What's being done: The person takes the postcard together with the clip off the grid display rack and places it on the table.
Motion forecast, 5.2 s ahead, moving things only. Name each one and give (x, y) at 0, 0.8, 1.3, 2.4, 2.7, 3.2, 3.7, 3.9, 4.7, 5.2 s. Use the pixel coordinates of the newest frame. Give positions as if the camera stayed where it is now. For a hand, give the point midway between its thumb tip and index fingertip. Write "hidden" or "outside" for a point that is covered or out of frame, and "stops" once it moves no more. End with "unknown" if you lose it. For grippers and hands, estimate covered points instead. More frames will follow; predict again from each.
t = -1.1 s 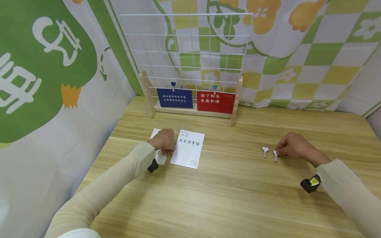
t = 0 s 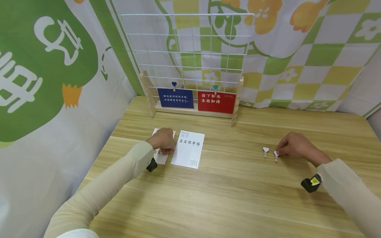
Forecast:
left hand: (167, 149) (163, 137) (162, 127) (158, 110) (158, 108) (159, 107) (159, 105) (159, 105) (157, 102) (156, 99)
right hand: (269, 152) (261, 136) (239, 125) (195, 107) (189, 103) (180, 96) (177, 92) (174, 91) (172, 91) (172, 90)

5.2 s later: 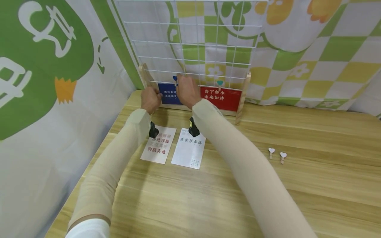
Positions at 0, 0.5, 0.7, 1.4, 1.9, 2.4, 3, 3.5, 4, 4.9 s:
blue postcard: (174, 94) (173, 94) (173, 93) (173, 93) (173, 94) (173, 95) (174, 96) (173, 99) (175, 103) (181, 113)
blue heart clip: (175, 79) (175, 79) (175, 79) (175, 80) (176, 81) (177, 81) (178, 81) (184, 84) (193, 87) (221, 95)
left hand: (156, 95) (156, 96) (156, 95) (154, 95) (154, 96) (153, 98) (152, 99) (152, 101) (152, 104) (155, 112)
right hand: (173, 85) (169, 79) (169, 79) (169, 78) (170, 79) (171, 78) (171, 79) (177, 82) (188, 87) (216, 94)

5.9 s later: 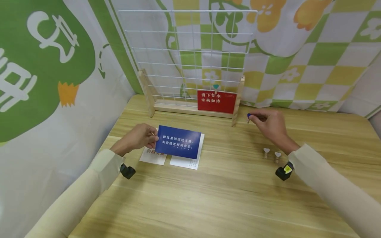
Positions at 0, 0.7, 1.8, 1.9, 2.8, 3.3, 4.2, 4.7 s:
blue postcard: (178, 142) (171, 162) (165, 181) (165, 182) (161, 187) stops
blue heart clip: (249, 117) (254, 132) (254, 147) stops
left hand: (152, 140) (146, 158) (141, 176) (141, 177) (139, 178) (138, 178) (137, 178) (138, 174)
right hand: (242, 115) (248, 130) (248, 144) (248, 145) (248, 146) (249, 147) (248, 147) (249, 144)

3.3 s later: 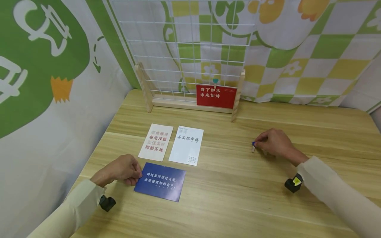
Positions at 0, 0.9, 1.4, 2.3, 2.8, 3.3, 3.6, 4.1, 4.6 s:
left hand: (136, 175) (135, 175) (136, 171) (167, 135) (176, 121) (184, 109) (188, 103) (191, 99) (193, 97)
right hand: (249, 143) (248, 143) (249, 140) (239, 123) (232, 112) (221, 100) (215, 93) (211, 85) (210, 84)

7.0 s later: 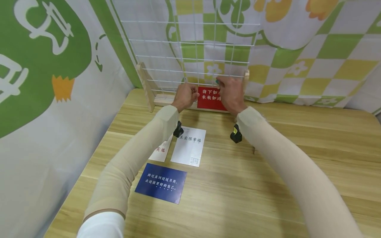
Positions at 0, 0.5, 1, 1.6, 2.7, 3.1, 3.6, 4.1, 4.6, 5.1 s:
red postcard: (216, 99) (216, 98) (217, 102) (218, 108) (219, 136) (220, 149) (223, 166) (222, 179) (220, 184) (217, 187)
teal heart clip: (218, 81) (218, 80) (222, 82) (232, 87) (271, 103) (283, 114) (296, 126) (298, 139) (296, 149) (294, 153)
left hand: (191, 96) (190, 96) (192, 98) (192, 105) (191, 128) (191, 140) (195, 155) (195, 166) (193, 171) (191, 173)
right hand: (212, 81) (212, 79) (215, 80) (224, 85) (263, 99) (276, 111) (288, 121) (290, 135) (289, 145) (287, 148)

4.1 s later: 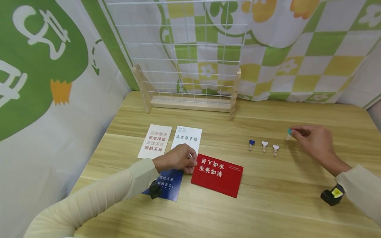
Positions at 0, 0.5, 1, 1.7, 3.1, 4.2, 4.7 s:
red postcard: (217, 175) (215, 180) (213, 183) (212, 188) stops
teal heart clip: (289, 134) (287, 144) (286, 148) (287, 150) (287, 154) stops
left hand: (191, 164) (189, 169) (188, 171) (187, 174) (185, 164) (194, 114) (193, 115)
right hand: (283, 130) (282, 140) (280, 144) (281, 147) (283, 142) (267, 117) (264, 119)

